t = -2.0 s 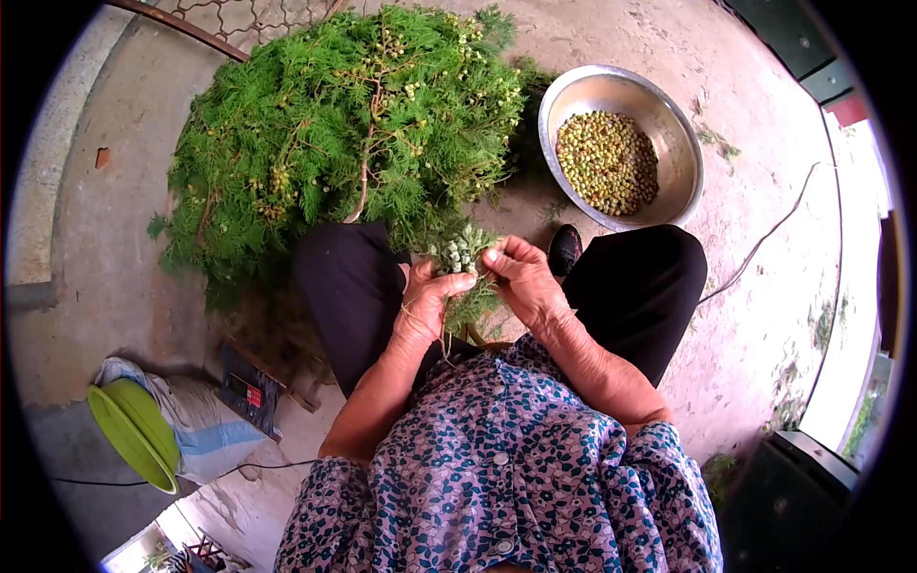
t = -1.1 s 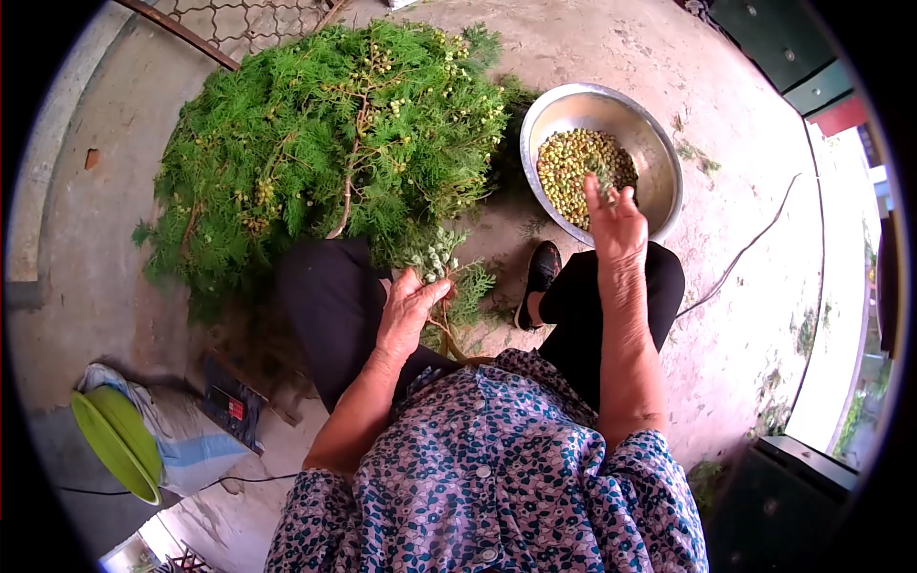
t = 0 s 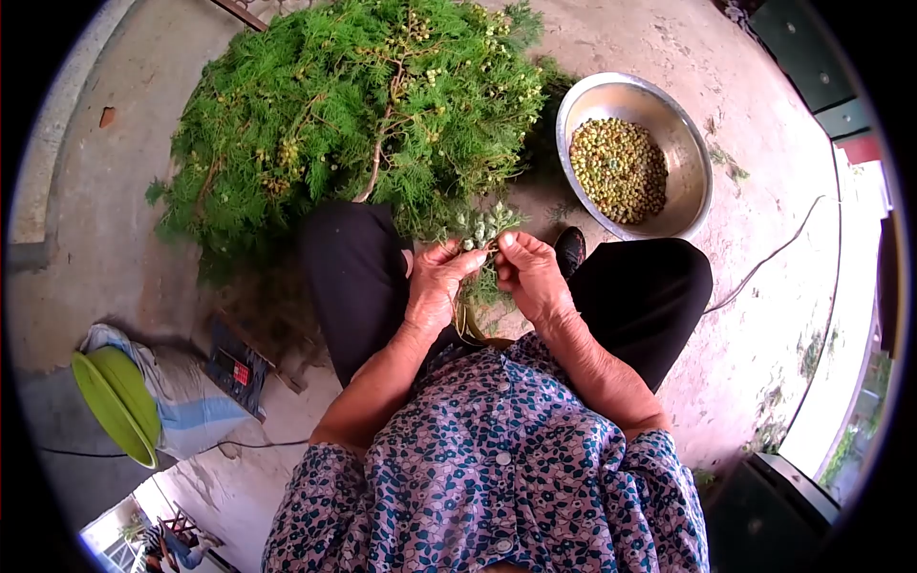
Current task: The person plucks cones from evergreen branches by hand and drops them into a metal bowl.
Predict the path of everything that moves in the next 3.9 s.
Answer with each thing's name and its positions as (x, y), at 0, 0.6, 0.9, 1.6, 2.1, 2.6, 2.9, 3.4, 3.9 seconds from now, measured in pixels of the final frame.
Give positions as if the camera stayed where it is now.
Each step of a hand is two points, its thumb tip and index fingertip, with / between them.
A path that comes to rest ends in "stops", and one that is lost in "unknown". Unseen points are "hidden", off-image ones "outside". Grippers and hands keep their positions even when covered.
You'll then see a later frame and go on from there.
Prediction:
left hand: (480, 253)/(479, 249) (482, 262)/(474, 266) (485, 263)/(479, 268) (474, 247)/(471, 243) (495, 263)/(480, 245) (482, 259)/(472, 240) (478, 257)/(469, 243) (477, 258)/(467, 263) (485, 267)/(480, 266)
right hand: (505, 234)/(498, 242) (484, 251)/(490, 240) (510, 231)/(505, 240) (512, 237)/(504, 245) (502, 238)/(497, 251) (493, 246)/(491, 258) (511, 241)/(506, 251) (486, 255)/(485, 239) (503, 242)/(498, 253)

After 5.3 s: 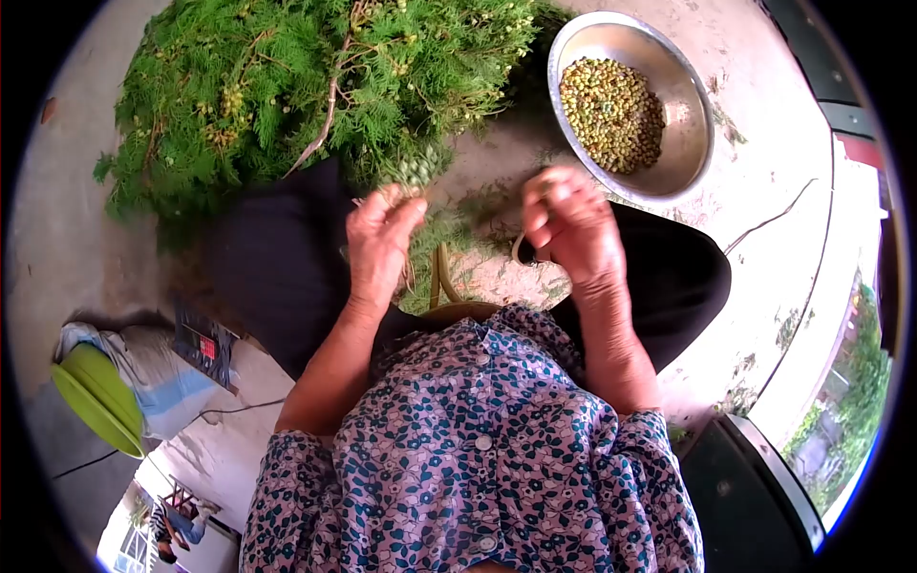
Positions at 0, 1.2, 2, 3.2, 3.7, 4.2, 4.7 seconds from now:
evergreen sprig with pale green cones: (407, 180) (456, 215) (448, 232) (455, 234) (468, 246) (466, 231) (461, 235)
left hand: (422, 205)/(420, 195) (453, 219)/(454, 215) (455, 233)/(454, 230) (462, 239)/(447, 240) (464, 229)/(445, 240) (469, 228)/(463, 231) (466, 234)/(452, 240)
right hand: (559, 186)/(548, 183) (485, 208)/(479, 195) (467, 217)/(474, 211) (491, 205)/(486, 208) (477, 222)/(474, 210) (527, 196)/(524, 197) (476, 227)/(475, 209)

